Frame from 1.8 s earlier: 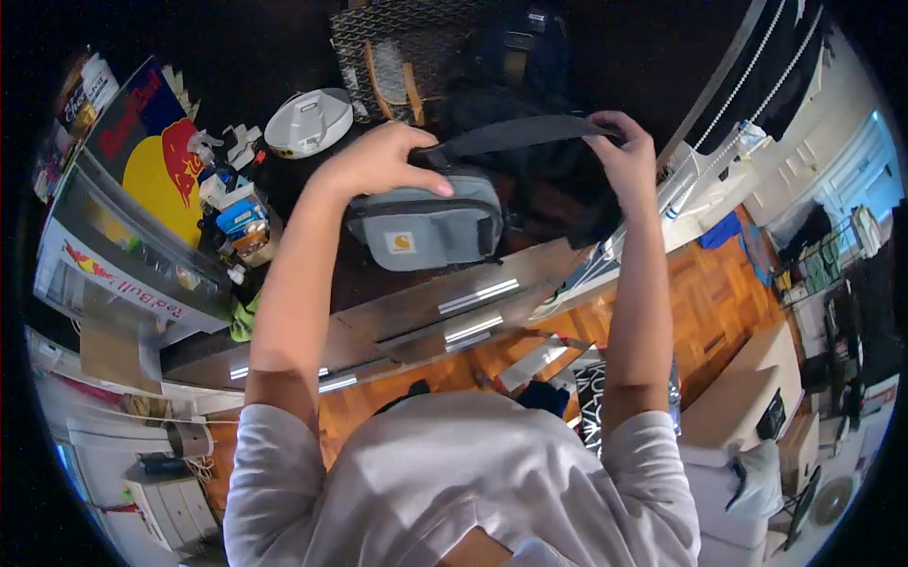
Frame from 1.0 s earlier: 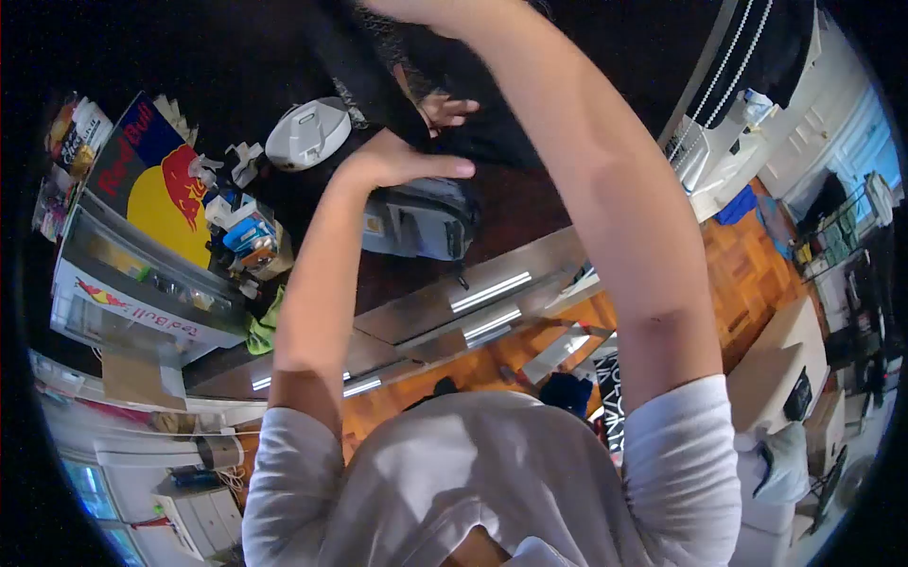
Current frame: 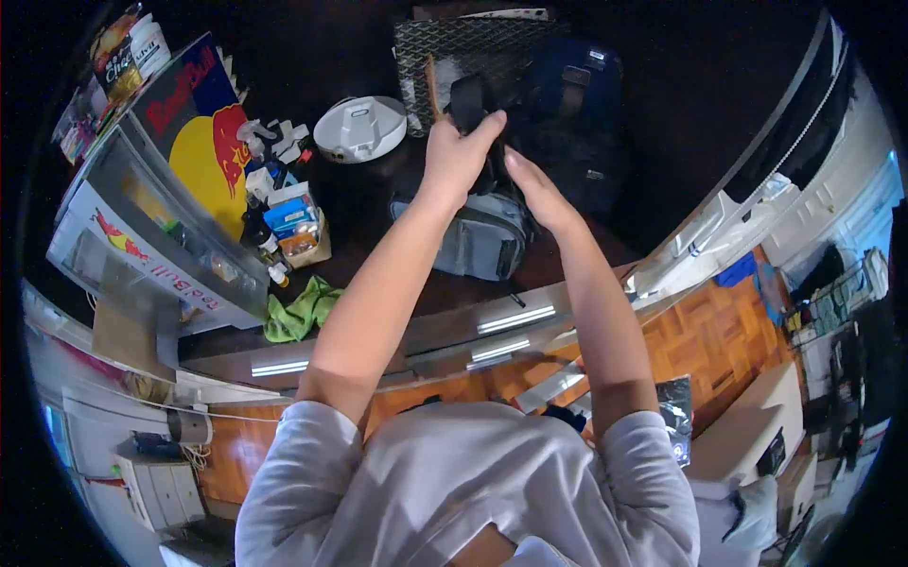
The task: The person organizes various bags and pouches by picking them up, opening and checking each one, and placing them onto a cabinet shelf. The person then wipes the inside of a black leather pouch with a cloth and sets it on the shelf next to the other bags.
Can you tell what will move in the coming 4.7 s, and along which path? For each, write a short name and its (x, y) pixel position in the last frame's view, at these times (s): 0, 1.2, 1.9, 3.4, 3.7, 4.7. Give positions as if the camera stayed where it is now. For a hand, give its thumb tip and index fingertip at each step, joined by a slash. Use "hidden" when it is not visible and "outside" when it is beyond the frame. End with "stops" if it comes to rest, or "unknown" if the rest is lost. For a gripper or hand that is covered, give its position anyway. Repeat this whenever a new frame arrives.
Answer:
grey Carhartt shoulder bag: (471, 234) (433, 190) (473, 136) (490, 120) (480, 118) (482, 128)
left hand: (500, 116)/(496, 122) (448, 163)/(448, 130) (494, 109)/(490, 87) (508, 104)/(486, 74) (460, 63)/(425, 48) (505, 86)/(489, 61)
right hand: (498, 163)/(490, 145) (519, 139)/(544, 112) (571, 160)/(572, 129) (548, 160)/(567, 119) (551, 166)/(572, 122) (541, 163)/(553, 116)

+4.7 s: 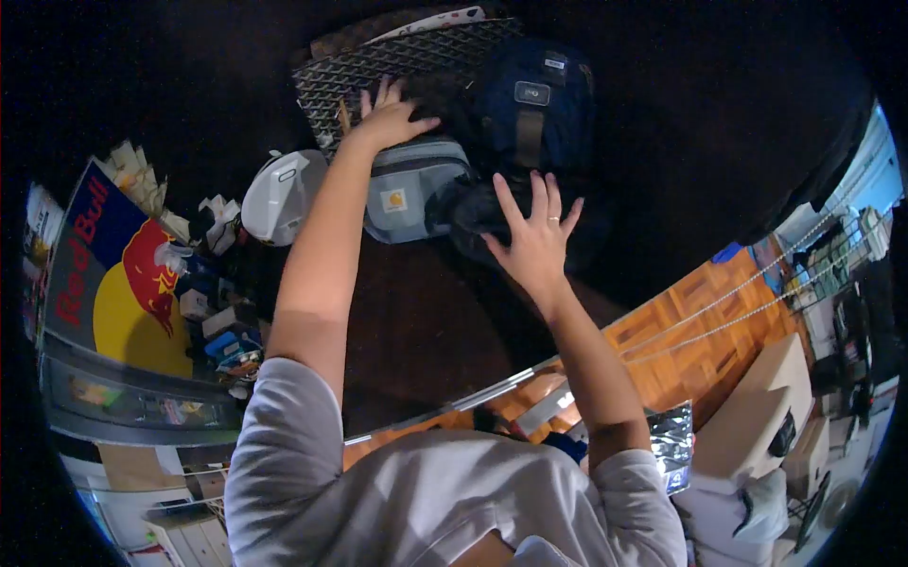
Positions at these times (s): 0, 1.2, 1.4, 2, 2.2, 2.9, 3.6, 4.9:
grey Carhartt shoulder bag: (416, 191) (407, 211) (404, 209) (403, 187) (404, 190) (398, 196) stops
black printed shirt in plastic wrap: (667, 447) (667, 447) (667, 447) (667, 447) (667, 447) (667, 447) (636, 473) (641, 499)
left hand: (437, 127)/(415, 92) (356, 199)/(310, 173) (375, 200)/(340, 183) (351, 160)/(333, 166) (352, 164)/(325, 162) (513, 332)/(509, 275) (670, 454)/(668, 431) (641, 488)/(641, 485)
right hand: (493, 235)/(499, 177) (497, 248)/(516, 186) (495, 245)/(513, 184) (493, 248)/(510, 191) (495, 250)/(514, 193) (529, 334)/(560, 276) (611, 566)/(614, 566) outside

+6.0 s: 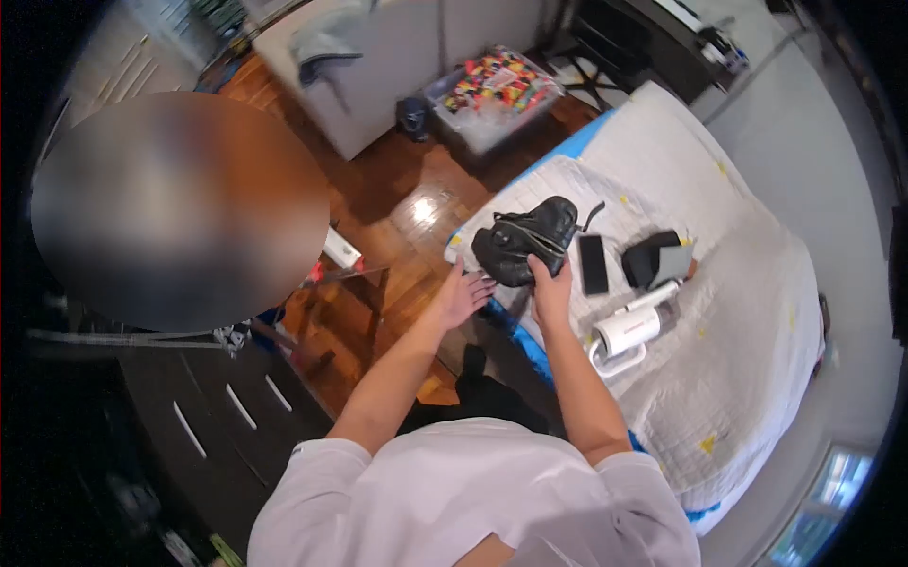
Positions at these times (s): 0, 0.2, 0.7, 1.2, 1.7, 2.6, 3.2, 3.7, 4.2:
black leather pouch: (525, 241) (459, 238) (259, 426) (279, 529) (294, 540) (254, 482) (212, 489) (185, 507) (199, 490)
blue cloth: (264, 328) (264, 328) (264, 328) (264, 328) (264, 328) (264, 329) (175, 485) (177, 455) (161, 471)
left hand: (455, 258)/(481, 270) (389, 254)/(425, 239) (238, 472)/(248, 437) outside/(265, 541) outside/(280, 565) (246, 509)/(245, 490) (197, 524)/(180, 500) outside/(165, 522) (180, 521)/(164, 495)
right hand: (531, 259)/(545, 245) (486, 269)/(500, 232) (324, 364)/(345, 360) (197, 515)/(192, 520) (259, 548)/(253, 547) (257, 346)/(258, 335) (179, 492)/(165, 485) (162, 470)/(168, 471) (174, 484)/(166, 487)

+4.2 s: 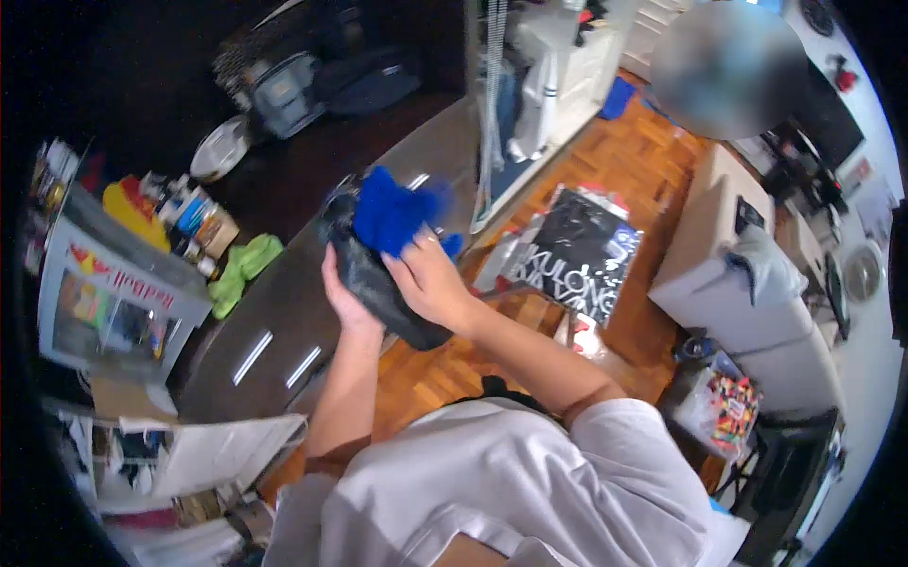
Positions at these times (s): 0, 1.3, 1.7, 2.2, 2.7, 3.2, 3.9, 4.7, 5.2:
black leather pouch: (376, 269) hidden hidden (353, 271) (360, 262) (404, 313) (395, 315) (359, 277) (357, 277)
blue cloth: (394, 213) (378, 219) (307, 331) (421, 271) (443, 239) (440, 268) (423, 258) (516, 192) (417, 292)
right hand: (398, 254)/(385, 233) (368, 260)/(365, 226) (359, 333)/(344, 304) (408, 208)/(410, 219) (417, 198)/(417, 186) (406, 250)/(429, 227) (384, 239)/(404, 227) (489, 131)/(479, 150) (344, 206)/(361, 194)

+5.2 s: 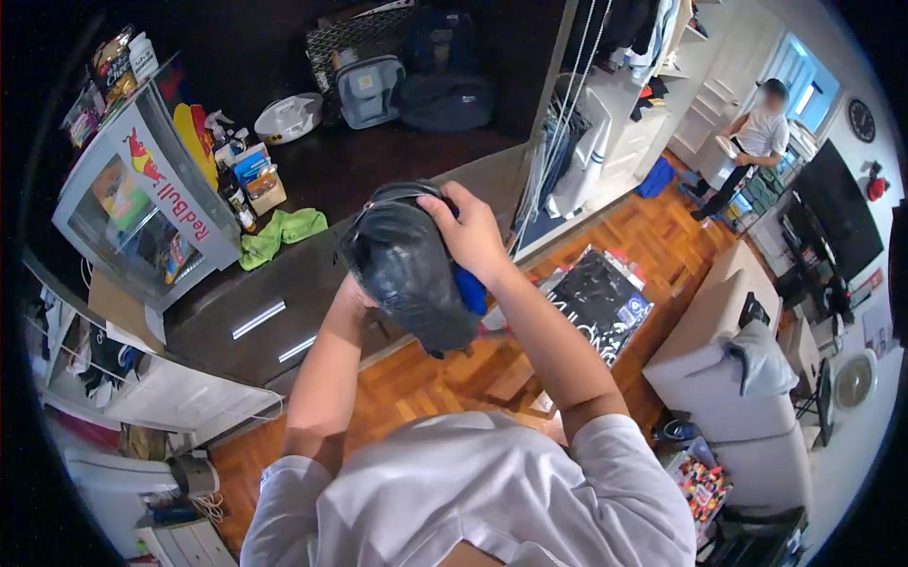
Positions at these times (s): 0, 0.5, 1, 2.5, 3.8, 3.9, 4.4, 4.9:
black leather pouch: (409, 266) (417, 264) (453, 274) (411, 287) (426, 306) (422, 308) (411, 303) (378, 304)
blue cloth: (470, 288) (484, 297) hidden (491, 315) hidden hidden hidden (463, 307)
left hand: (395, 229)/(413, 218) (402, 273)/(411, 262) (425, 289)/(436, 284) (406, 278)/(420, 255) (422, 311)/(431, 283) (421, 320)/(431, 278) (413, 304)/(387, 248) (385, 284)/(375, 262)
right hand: (421, 201)/(434, 197) (445, 208)/(450, 203) (447, 208)/(434, 218) (444, 215)/(439, 217) (462, 275)/(430, 276) (459, 276)/(426, 278) (446, 272)/(410, 270) (377, 293)/(398, 245)

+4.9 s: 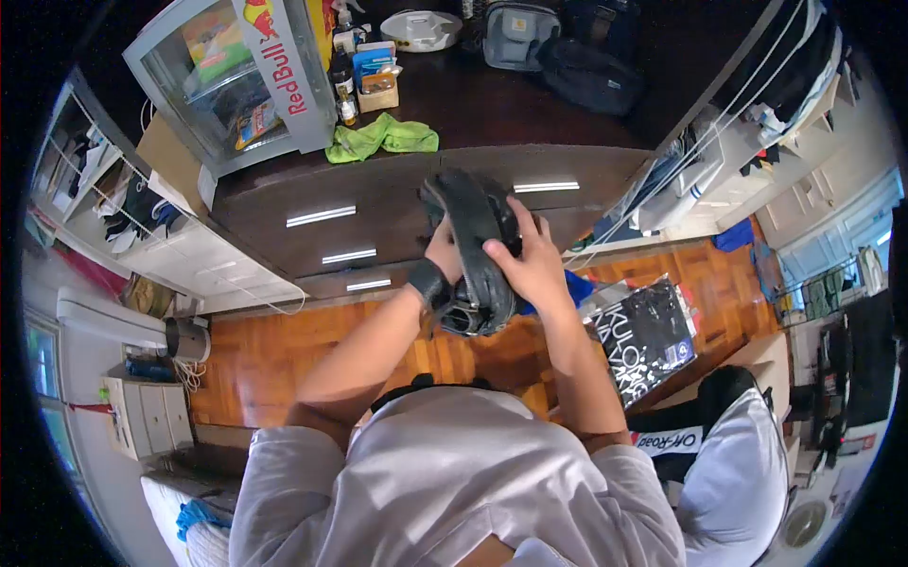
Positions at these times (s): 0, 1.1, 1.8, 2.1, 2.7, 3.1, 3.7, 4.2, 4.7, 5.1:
black leather pouch: (472, 251) (460, 240) (459, 244) (454, 238) (461, 243) (466, 257) (434, 253) (436, 242) (445, 219) (423, 220)
blue cloth: (565, 291) hidden hidden (520, 202) (534, 208) (570, 255) (522, 157) (549, 148) (559, 121) (539, 267)
left hand: (486, 233)/(481, 206) (453, 220)/(433, 176) (452, 206)/(465, 154) (418, 194)/(425, 160) (426, 203)/(480, 173) (418, 217)/(470, 196) (415, 185)/(471, 164) (422, 190)/(443, 186) (474, 129)/(493, 140) (414, 118)/(453, 130)
right hand: (486, 242)/(521, 200) (512, 219)/(511, 199) (531, 216)/(476, 209) (503, 232)/(514, 204) (508, 234)/(519, 205) (565, 239)/(566, 227) (526, 174)/(507, 161) (535, 135)/(512, 160) (510, 136)/(506, 125) (506, 255)/(499, 237)

